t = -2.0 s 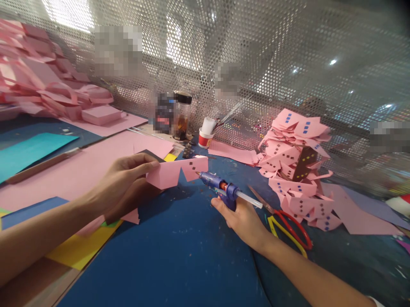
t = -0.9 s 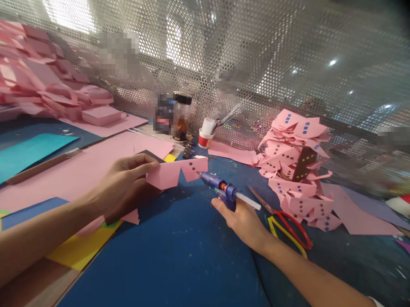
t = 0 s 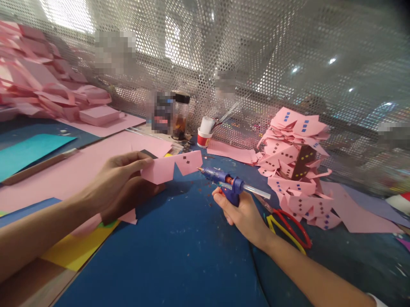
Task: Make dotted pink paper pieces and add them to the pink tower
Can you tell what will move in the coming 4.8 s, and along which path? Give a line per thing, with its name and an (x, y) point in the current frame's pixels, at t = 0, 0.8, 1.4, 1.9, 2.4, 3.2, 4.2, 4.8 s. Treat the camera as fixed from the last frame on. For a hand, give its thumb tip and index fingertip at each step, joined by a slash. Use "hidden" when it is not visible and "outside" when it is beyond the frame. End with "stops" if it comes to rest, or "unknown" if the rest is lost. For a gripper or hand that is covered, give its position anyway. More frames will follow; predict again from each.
blue hot glue gun: (226, 182) (213, 185) (215, 184) (223, 186) stops
right hand: (217, 194)/(215, 199) (209, 198)/(210, 202) (211, 197)/(211, 202) (214, 199)/(214, 201) stops

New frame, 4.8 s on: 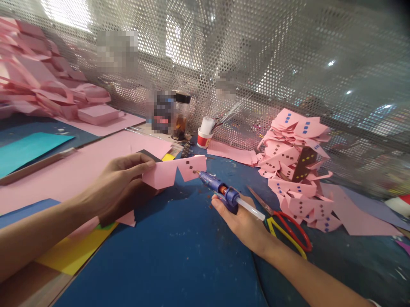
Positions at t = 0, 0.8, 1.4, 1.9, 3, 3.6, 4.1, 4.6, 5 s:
notched pink paper piece with dark dots: (175, 170) (175, 170) (174, 169) (183, 178) (207, 208) stops
blue hot glue gun: (222, 189) (219, 191) (225, 187) (236, 178) (218, 246) stops
left hand: (158, 165)/(154, 171) (158, 164)/(154, 171) (158, 163)/(155, 169) (165, 171)/(161, 177) (182, 212)/(182, 208) stops
right hand: (216, 200)/(216, 205) (214, 202)/(219, 209) (218, 198)/(216, 201) (226, 192)/(223, 190) (213, 267)/(218, 268) (213, 265)/(219, 267) (212, 267)/(220, 269) stops

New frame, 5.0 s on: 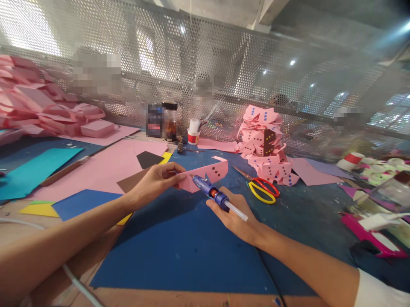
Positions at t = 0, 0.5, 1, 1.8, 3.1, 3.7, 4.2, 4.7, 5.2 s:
notched pink paper piece with dark dots: (202, 173) (202, 173) (202, 173) (202, 173) (191, 159) (176, 150) (178, 152) (178, 152) (189, 161)
blue hot glue gun: (212, 192) (212, 193) (212, 193) (212, 192) (220, 183) (225, 173) (221, 176) (220, 176) (224, 177)
left hand: (188, 176)/(188, 177) (188, 176)/(187, 177) (188, 175)/(187, 177) (188, 175)/(187, 177) (178, 164)/(176, 166) (166, 155)/(163, 156) (167, 159)/(164, 158) (168, 159)/(165, 159) (177, 164)/(176, 164)
right hand: (211, 203)/(218, 205) (210, 203)/(219, 206) (212, 204)/(220, 207) (212, 204)/(220, 207) (214, 195)/(212, 196) (221, 184)/(223, 189) (217, 186)/(220, 190) stops

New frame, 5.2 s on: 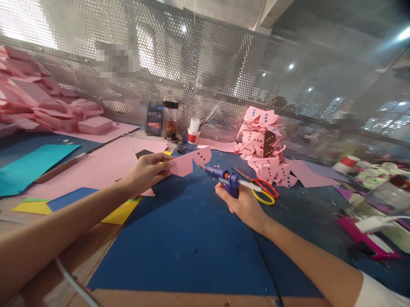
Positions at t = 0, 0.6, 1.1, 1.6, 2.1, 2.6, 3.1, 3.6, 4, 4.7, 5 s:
notched pink paper piece with dark dots: (190, 160) (200, 168) stops
blue hot glue gun: (225, 177) (214, 192) (211, 194) stops
left hand: (177, 163)/(177, 164) (185, 172)/(183, 171) (187, 174)/(186, 176) (187, 175)/(186, 176) (187, 175)/(185, 176) stops
right hand: (218, 188)/(219, 192) (214, 203)/(214, 196) (213, 205)/(212, 197) (214, 204)/(212, 197) (214, 205)/(212, 198) (214, 205)/(213, 198) (214, 206)/(214, 200) (214, 206)/(216, 201) stops

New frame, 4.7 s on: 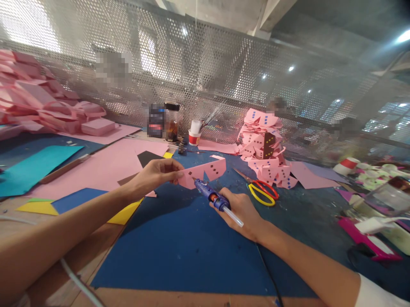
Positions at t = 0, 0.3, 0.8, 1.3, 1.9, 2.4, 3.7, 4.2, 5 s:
notched pink paper piece with dark dots: (201, 171) (201, 171) (201, 171) (200, 170) (199, 167) (193, 160) (185, 154) (185, 154) (197, 167)
blue hot glue gun: (213, 195) (213, 195) (213, 196) (215, 194) (221, 185) (224, 182) (229, 180) (229, 179) (222, 188)
left hand: (187, 173)/(185, 175) (187, 175)/(185, 175) (187, 174)/(185, 175) (186, 174)/(184, 173) (184, 171)/(183, 172) (179, 165)/(177, 166) (172, 159)/(169, 160) (174, 160)/(170, 160) (184, 170)/(182, 170)
right hand: (215, 206)/(219, 204) (215, 206)/(219, 204) (216, 207)/(220, 205) (216, 205)/(219, 203) (216, 195)/(215, 197) (217, 192)/(218, 197) (224, 191)/(227, 195) (224, 190)/(227, 194) (218, 198)/(221, 200)

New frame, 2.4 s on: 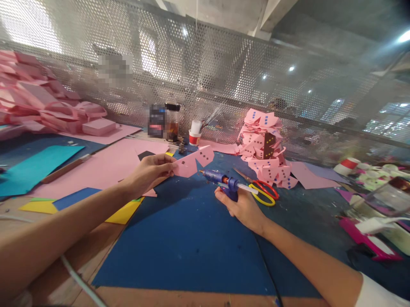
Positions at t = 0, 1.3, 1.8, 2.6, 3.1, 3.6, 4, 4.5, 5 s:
notched pink paper piece with dark dots: (193, 160) (185, 154) (186, 154) (197, 166) (201, 170) stops
blue hot glue gun: (224, 182) (229, 180) (229, 179) (222, 188) (216, 197) stops
left hand: (179, 165)/(177, 166) (173, 159)/(170, 160) (174, 160)/(170, 160) (184, 170)/(183, 170) (187, 174)/(186, 173) stops
right hand: (218, 192)/(218, 197) (224, 191)/(227, 195) (224, 190)/(227, 193) (218, 198)/(221, 200) (217, 208)/(215, 200) stops

